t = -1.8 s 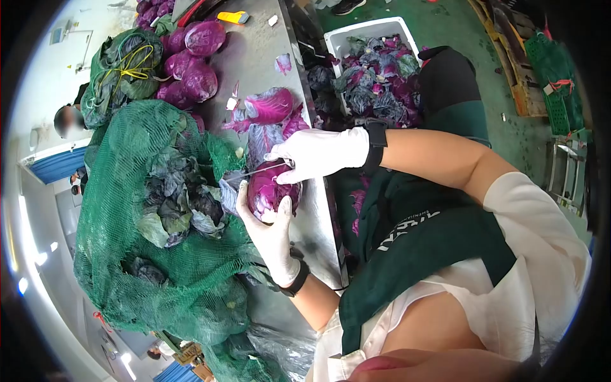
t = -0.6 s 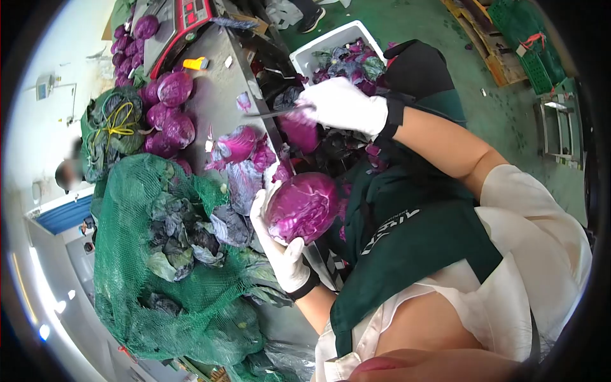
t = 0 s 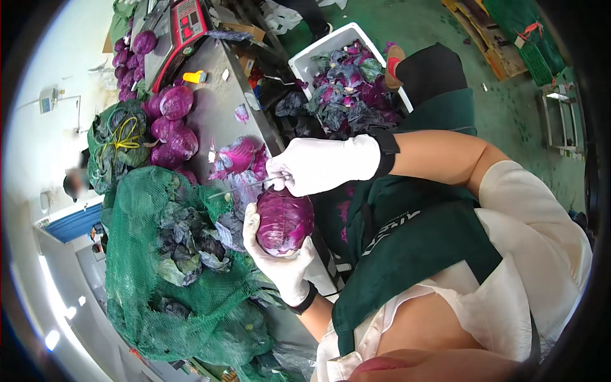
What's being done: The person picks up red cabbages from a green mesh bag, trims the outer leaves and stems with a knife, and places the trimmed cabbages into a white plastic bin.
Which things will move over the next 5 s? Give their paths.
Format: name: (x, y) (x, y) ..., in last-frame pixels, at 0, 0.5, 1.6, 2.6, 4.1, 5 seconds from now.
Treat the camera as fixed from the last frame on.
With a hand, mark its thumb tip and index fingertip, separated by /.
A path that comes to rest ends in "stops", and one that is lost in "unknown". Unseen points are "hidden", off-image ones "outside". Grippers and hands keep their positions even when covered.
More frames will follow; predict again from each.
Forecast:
curved trimming knife: (253, 184) (261, 249) (249, 256) (248, 257) (251, 136) (283, 182)
large red cabbage: (284, 222) (272, 246) (260, 242) (261, 245) (259, 235) (274, 201)
left hand: (313, 234)/(252, 215) (251, 270)/(247, 237) (249, 253)/(240, 241) (243, 270)/(237, 239) (239, 276)/(243, 237) (241, 232)/(256, 187)
right hand: (290, 188)/(282, 182) (284, 239)/(264, 235) (267, 246)/(256, 243) (274, 242)/(256, 235) (273, 174)/(274, 165) (308, 187)/(279, 162)

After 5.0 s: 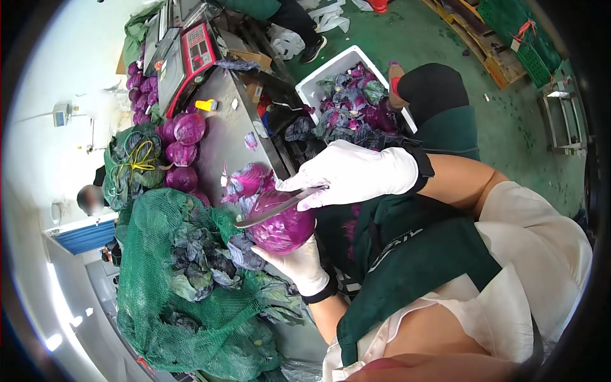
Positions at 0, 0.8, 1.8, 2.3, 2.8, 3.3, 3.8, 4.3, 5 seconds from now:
curved trimming knife: (284, 204) (291, 232) (317, 94) (334, 48) (344, 74) (328, 80) (303, 51) (303, 316) (240, 251)
large red cabbage: (282, 223) (293, 240) (208, 188) (196, 174) stops
small red cabbage: hidden hidden hidden hidden (339, 138) (347, 137) (245, 172) (269, 249) hidden
left hand: (250, 249)/(264, 210) (263, 264)/(269, 232) (206, 180)/(203, 175) (307, 120)/(311, 117) (350, 145)/(340, 147) (360, 135)/(350, 143) (251, 175)/(215, 196) (268, 251)/(248, 247) (297, 244)/(276, 233)
right hand: (306, 209)/(281, 187) (311, 213)/(299, 209) (329, 106)/(323, 92) (351, 62)/(348, 54) (361, 77)/(348, 70) (346, 86)/(334, 76) (349, 69)/(319, 45) (304, 353)/(287, 343) (250, 243)/(243, 233)

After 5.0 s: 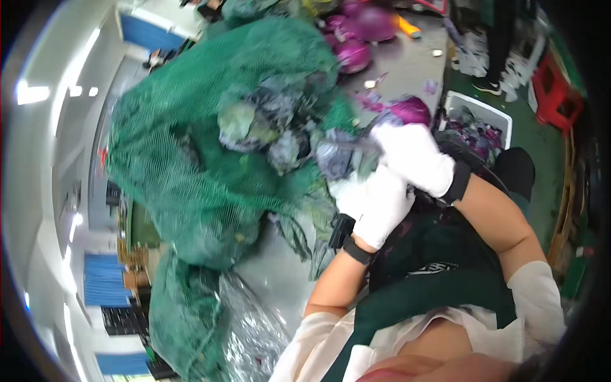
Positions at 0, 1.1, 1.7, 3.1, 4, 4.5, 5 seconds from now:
curved trimming knife: (361, 146) (412, 164) (459, 132) (406, 154) (430, 117) (384, 142) (383, 162)
small red cabbage: hidden (396, 184) (386, 177) (379, 170) (388, 170) (388, 163) (386, 171)
loose cabbage leaves: (406, 112) (406, 112) (492, 132) hidden hidden hidden hidden
left hand: (402, 193)/(400, 167) (407, 197)/(383, 163) (395, 188)/(368, 155) (392, 183)/(357, 148) (403, 179)/(376, 152) (405, 176)/(379, 146) (402, 192)/(371, 146)
right hand: (380, 150)/(383, 136) (416, 172)/(415, 162) (463, 146)/(456, 131) (415, 172)/(400, 145) (435, 121)/(425, 101) (399, 151)/(392, 140) (411, 177)/(390, 146)

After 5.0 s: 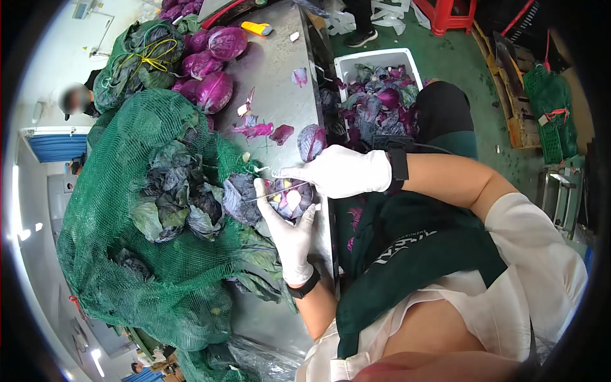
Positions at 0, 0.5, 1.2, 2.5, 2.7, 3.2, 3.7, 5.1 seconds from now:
curved trimming knife: (282, 190) (276, 144) (288, 147) (287, 119) (282, 148) (273, 112) (236, 137) (280, 140)
small red cabbage: (290, 197) (292, 201) (283, 197) (284, 181) (286, 179) (270, 180) (262, 158) (293, 150)
left hand: (317, 206)/(262, 182) (313, 209)/(272, 190) (304, 209)/(257, 190) (311, 189)/(257, 169) (314, 181)/(262, 165) (268, 194)/(249, 164) (294, 159)/(222, 142) (286, 141)/(278, 139)
right hand: (319, 186)/(279, 172) (304, 152)/(287, 145) (299, 159)/(299, 153) (292, 134)/(297, 112) (296, 175)/(295, 155) (301, 124)/(292, 119) (268, 158)/(248, 125) (304, 148)/(292, 133)

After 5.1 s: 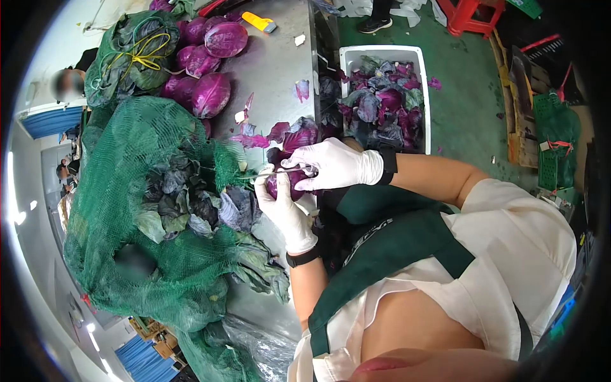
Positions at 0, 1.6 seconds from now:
curved trimming knife: (277, 172) (278, 108)
left hand: (283, 173)/(275, 169) (307, 190)/(272, 165)
right hand: (299, 183)/(289, 163) (284, 128)/(290, 125)

